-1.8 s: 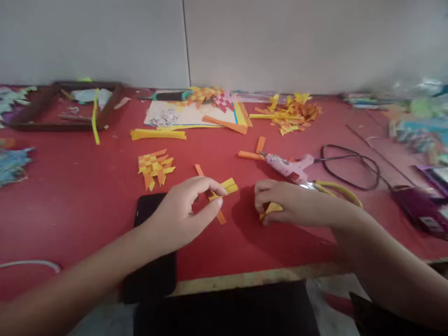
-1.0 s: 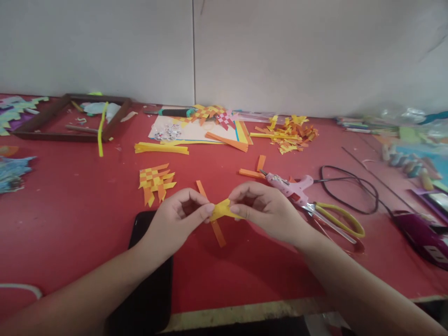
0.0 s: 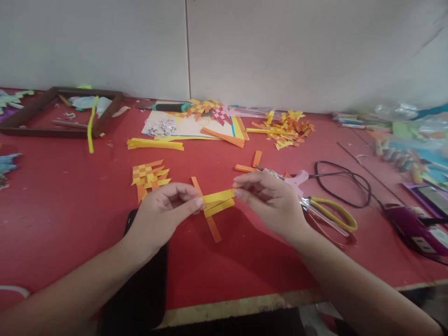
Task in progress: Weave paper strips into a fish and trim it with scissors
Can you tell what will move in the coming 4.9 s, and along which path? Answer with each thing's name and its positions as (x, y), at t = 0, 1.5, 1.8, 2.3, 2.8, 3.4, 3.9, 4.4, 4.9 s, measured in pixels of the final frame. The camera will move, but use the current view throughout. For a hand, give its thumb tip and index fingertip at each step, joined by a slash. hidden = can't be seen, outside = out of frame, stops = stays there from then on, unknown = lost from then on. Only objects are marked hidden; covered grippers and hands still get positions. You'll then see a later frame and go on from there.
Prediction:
folded yellow paper strip: (218, 197) (212, 208) (213, 209) (214, 218) (211, 219) (211, 216) (210, 216) (211, 218) (219, 214)
left hand: (204, 200)/(199, 197) (213, 210)/(207, 208) (213, 210)/(207, 207) (190, 212)/(204, 213) (193, 216)/(203, 219) (193, 220)/(208, 220) (192, 224)/(207, 221) (195, 230)/(207, 225) (191, 227)/(214, 222)
right hand: (236, 190)/(234, 183) (227, 221)/(212, 221) (227, 219)/(214, 220) (224, 220)/(214, 220) (220, 223)/(213, 223) (219, 224)/(213, 223) (218, 223)/(213, 223) (219, 223)/(215, 224) (232, 230)/(222, 223)

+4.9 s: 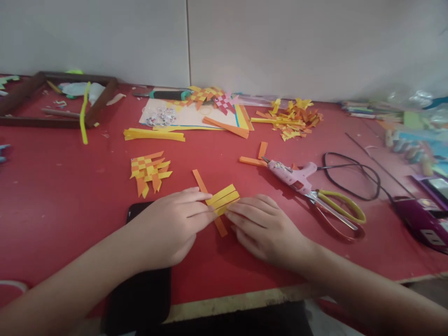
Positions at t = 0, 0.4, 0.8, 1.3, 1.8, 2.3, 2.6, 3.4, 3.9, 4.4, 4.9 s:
folded yellow paper strip: (224, 208) (222, 209) (222, 208) (221, 209) (220, 210) (222, 205) (222, 205) (222, 204) (218, 208) (212, 217) (215, 229)
orange and yellow paper strip weave: (221, 200) (221, 199) (221, 199) (221, 199) (221, 199) (220, 198) (220, 198) (221, 199) (217, 202) (224, 209) (224, 214)
left hand: (196, 221)/(219, 216) (197, 225)/(217, 222) (194, 226)/(217, 218) (194, 233)/(220, 226) (190, 240)/(216, 227) (196, 242)/(220, 219) (198, 240)/(219, 220) (200, 231)/(214, 224) (187, 205)/(205, 190) (214, 203)/(208, 184) (215, 198)/(206, 190)
right hand: (237, 225)/(227, 217) (234, 231)/(222, 219) (233, 234)/(220, 218) (231, 234)/(218, 219) (232, 230)/(221, 220) (235, 229)/(220, 215) (236, 228)/(221, 217) (232, 218)/(223, 217) (229, 205)/(224, 209) (231, 202)/(223, 199) (225, 212)/(225, 216)

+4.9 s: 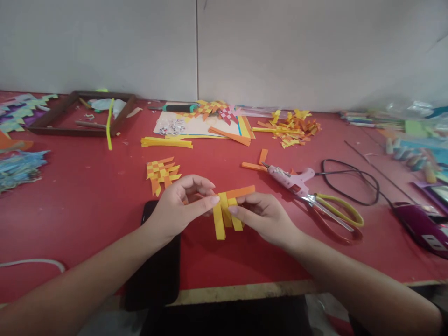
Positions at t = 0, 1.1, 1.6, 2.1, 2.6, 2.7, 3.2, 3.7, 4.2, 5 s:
folded yellow paper strip: (219, 222) (216, 207) (225, 231) (223, 219) (222, 217) (222, 217) (221, 219) (224, 214) (224, 209) (236, 224)
orange and yellow paper strip weave: (227, 210) (223, 199) (223, 219) (221, 209) (221, 207) (221, 207) (220, 208) (221, 205) (221, 202) (231, 212)
left hand: (219, 195)/(212, 189) (186, 163)/(208, 177) (225, 212)/(214, 202) (216, 194)/(209, 186) (213, 191)/(207, 187) (213, 191)/(207, 186) (214, 192)/(208, 188) (214, 192)/(207, 187) (214, 194)/(209, 184) (216, 189)/(216, 180)
right hand: (228, 208)/(228, 213) (230, 204)/(232, 209) (227, 216)/(226, 211) (229, 203)/(232, 195) (239, 200)/(234, 204) (237, 201)/(232, 198) (232, 203)/(235, 207) (235, 199)/(240, 196) (237, 199)/(242, 195) (234, 202)/(243, 215)

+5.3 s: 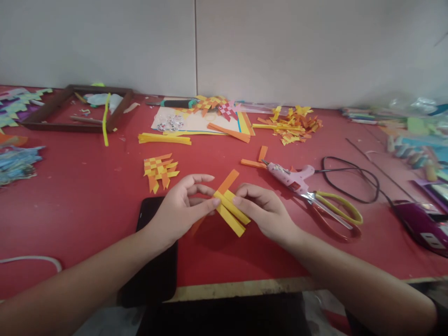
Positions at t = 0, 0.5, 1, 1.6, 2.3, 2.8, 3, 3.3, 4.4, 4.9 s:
folded yellow paper strip: (231, 221) (235, 224) (232, 228) (226, 223) (229, 208) stops
pink hot glue gun: (290, 177) (290, 177) (290, 177) (290, 177) (290, 177) (310, 177) (311, 175) (325, 170) stops
folded orange paper strip: (253, 163) (253, 163) (253, 163) (253, 163) (253, 163) (253, 163) (253, 163) (253, 162) (270, 153) (266, 154)
left hand: (222, 198)/(212, 181) (224, 205)/(212, 180) (225, 208)/(218, 186) (212, 204)/(214, 203) (225, 247)/(226, 218) (224, 239)/(228, 216) (225, 234)/(229, 215) (228, 239)/(226, 223) (174, 219)/(175, 190) (179, 215)/(174, 186)
right hand: (232, 197)/(239, 210) (230, 200)/(235, 206) (230, 200)/(233, 204) (239, 194)/(239, 186) (290, 164)/(279, 159) (333, 164)/(318, 168) (329, 161)/(310, 166) (255, 164)/(256, 164) (261, 164)/(256, 160) (262, 163)/(257, 156)

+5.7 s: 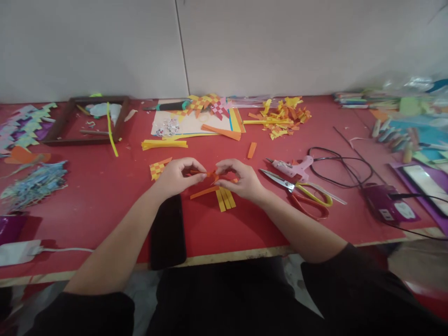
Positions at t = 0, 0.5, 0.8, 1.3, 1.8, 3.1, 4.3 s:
folded orange paper strip: (211, 175) (210, 179) (209, 178) (210, 178) (211, 175) (219, 166) (221, 166)
left hand: (209, 175)/(204, 173) (209, 177)/(201, 176) (209, 178)/(203, 178) (209, 179)/(205, 174) (203, 171)/(201, 166) (182, 209)/(179, 196) (225, 213)/(220, 202)
right hand: (216, 182)/(216, 167) (228, 178)/(218, 175) (220, 186)/(215, 187) (216, 181)/(215, 178) (218, 179)/(219, 177) (225, 172)/(225, 166) (222, 196)/(219, 198)

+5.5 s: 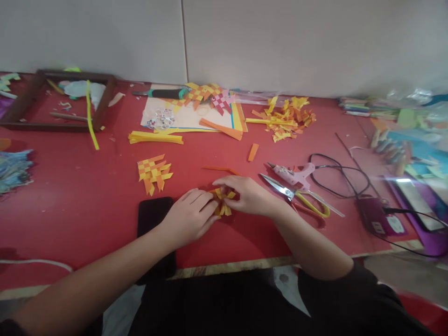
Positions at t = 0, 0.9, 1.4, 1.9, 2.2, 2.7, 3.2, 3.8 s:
left hand: (216, 215)/(217, 203) (215, 213)/(214, 207) (219, 211)/(217, 198) (212, 199)/(215, 195) (214, 199)/(216, 195) (206, 198)/(220, 180) (212, 205)/(224, 190) (214, 211)/(219, 204)
right hand: (225, 198)/(213, 185) (223, 201)/(218, 195) (229, 199)/(220, 195) (225, 195)/(220, 195) (226, 200)/(222, 198) stops

